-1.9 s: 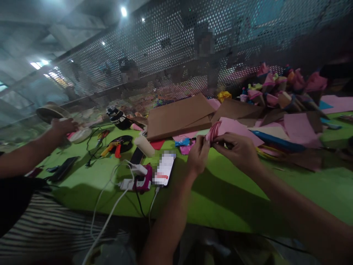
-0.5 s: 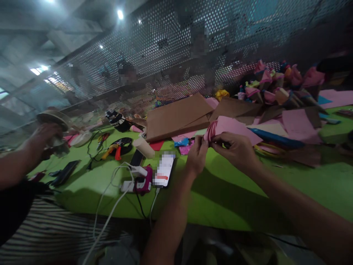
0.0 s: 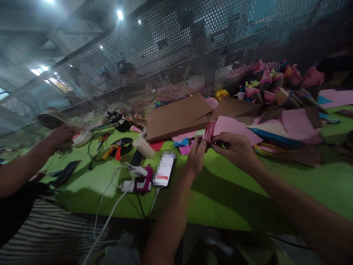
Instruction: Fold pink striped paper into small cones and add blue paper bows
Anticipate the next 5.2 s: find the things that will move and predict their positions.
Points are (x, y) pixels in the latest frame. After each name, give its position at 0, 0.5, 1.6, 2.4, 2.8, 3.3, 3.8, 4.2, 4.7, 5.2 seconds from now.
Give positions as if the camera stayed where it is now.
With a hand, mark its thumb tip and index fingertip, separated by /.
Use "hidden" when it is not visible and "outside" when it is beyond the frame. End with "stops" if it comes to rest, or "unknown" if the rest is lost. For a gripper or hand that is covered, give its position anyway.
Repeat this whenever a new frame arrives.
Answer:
pink striped paper cone with brown base: (209, 135) (208, 136) (204, 134) (201, 133) (202, 133) (201, 134) (200, 137) (206, 131) (201, 131) (204, 130)
left hand: (205, 139)/(207, 145) (203, 137)/(207, 144) (200, 137)/(205, 136) unknown
right hand: (212, 144)/(208, 147) (208, 146)/(209, 150) (205, 145)/(206, 143) (202, 146)/(203, 137) (205, 146)/(203, 143) (203, 147)/(201, 142) (204, 148)/(201, 145) (203, 146)/(200, 143) (212, 137)/(209, 133) (216, 136)/(207, 127)

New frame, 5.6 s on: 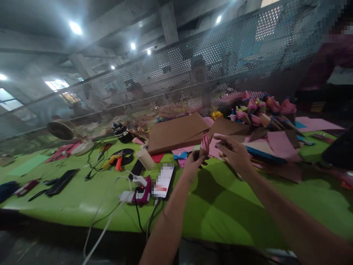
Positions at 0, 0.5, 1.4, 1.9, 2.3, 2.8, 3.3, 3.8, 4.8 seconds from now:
left hand: (208, 155)/(204, 154) (207, 158)/(204, 150) (205, 153)/(207, 154) (204, 151)/(204, 153) (203, 149)/(205, 153) (204, 151)/(205, 157) (203, 151)/(206, 156) (205, 152)/(207, 155) (206, 152)/(207, 155)
right hand: (216, 144)/(213, 139) (224, 138)/(222, 139) (219, 140)/(213, 145) (219, 140)/(214, 146) (218, 143)/(215, 147) (214, 149)/(214, 149) stops

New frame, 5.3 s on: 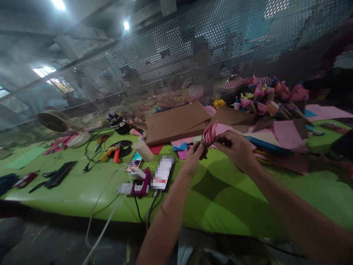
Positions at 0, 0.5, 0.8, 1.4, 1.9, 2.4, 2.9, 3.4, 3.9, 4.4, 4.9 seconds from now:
pink striped paper cone with brown base: (208, 136) (210, 136) (208, 136) (210, 135) (211, 135) (209, 136) (211, 136) (209, 136) (212, 135) (203, 136) (200, 135)
right hand: (213, 141)/(214, 144) (213, 142)/(212, 145) (212, 143)/(212, 146) (213, 141)/(213, 144) (214, 142)/(214, 144) (214, 140)/(214, 141) (213, 143)/(212, 145) (215, 140)/(214, 142) (213, 142)/(212, 145) (214, 140)/(207, 134) (215, 140)/(211, 132)

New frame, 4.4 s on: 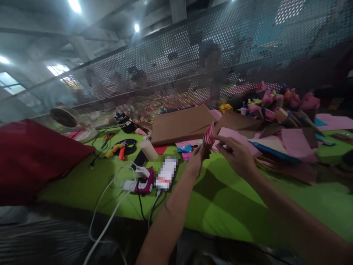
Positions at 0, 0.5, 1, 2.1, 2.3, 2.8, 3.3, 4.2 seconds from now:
pink striped paper cone with brown base: (208, 138) (206, 137) (201, 139) (206, 142) (206, 140) (207, 139) stops
left hand: (205, 143)/(209, 147) (212, 150)/(209, 145) (210, 149)/(205, 144) (214, 150)/(208, 146) (213, 149)/(210, 144) (212, 149)/(210, 145) (216, 149)/(215, 143) (212, 150)/(210, 144)
right hand: (220, 143)/(213, 137) (221, 143)/(217, 135) (215, 149)/(211, 140) (215, 152)/(211, 140) (216, 151)/(211, 138) (219, 147)/(213, 142) (213, 149)/(214, 147) (215, 147)/(216, 144)

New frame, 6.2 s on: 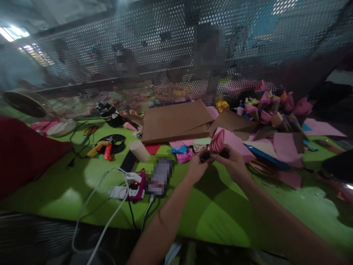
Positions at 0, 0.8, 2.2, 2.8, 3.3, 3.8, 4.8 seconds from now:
pink striped paper cone with brown base: (216, 144) (207, 139) hidden (213, 177) stops
left hand: (218, 159)/(214, 153) (210, 155)/(207, 151) (215, 168)/(217, 165) (245, 211)/(244, 193) (230, 201)/(232, 195) (226, 192)/(226, 202) (233, 200)/(234, 208)
right hand: (210, 154)/(212, 150) (221, 143)/(220, 138) (248, 205)/(225, 192) unknown

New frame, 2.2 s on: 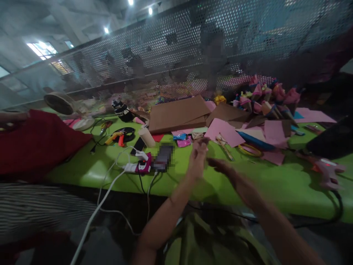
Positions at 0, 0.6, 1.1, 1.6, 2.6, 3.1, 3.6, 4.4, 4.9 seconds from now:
left hand: (203, 143)/(207, 143) (227, 177)/(228, 164) (216, 169)/(218, 166) (213, 164)/(213, 172) (217, 167)/(218, 174) (214, 169)/(217, 172) (212, 170)/(214, 172) (209, 164)/(208, 171) (213, 163)/(217, 158)

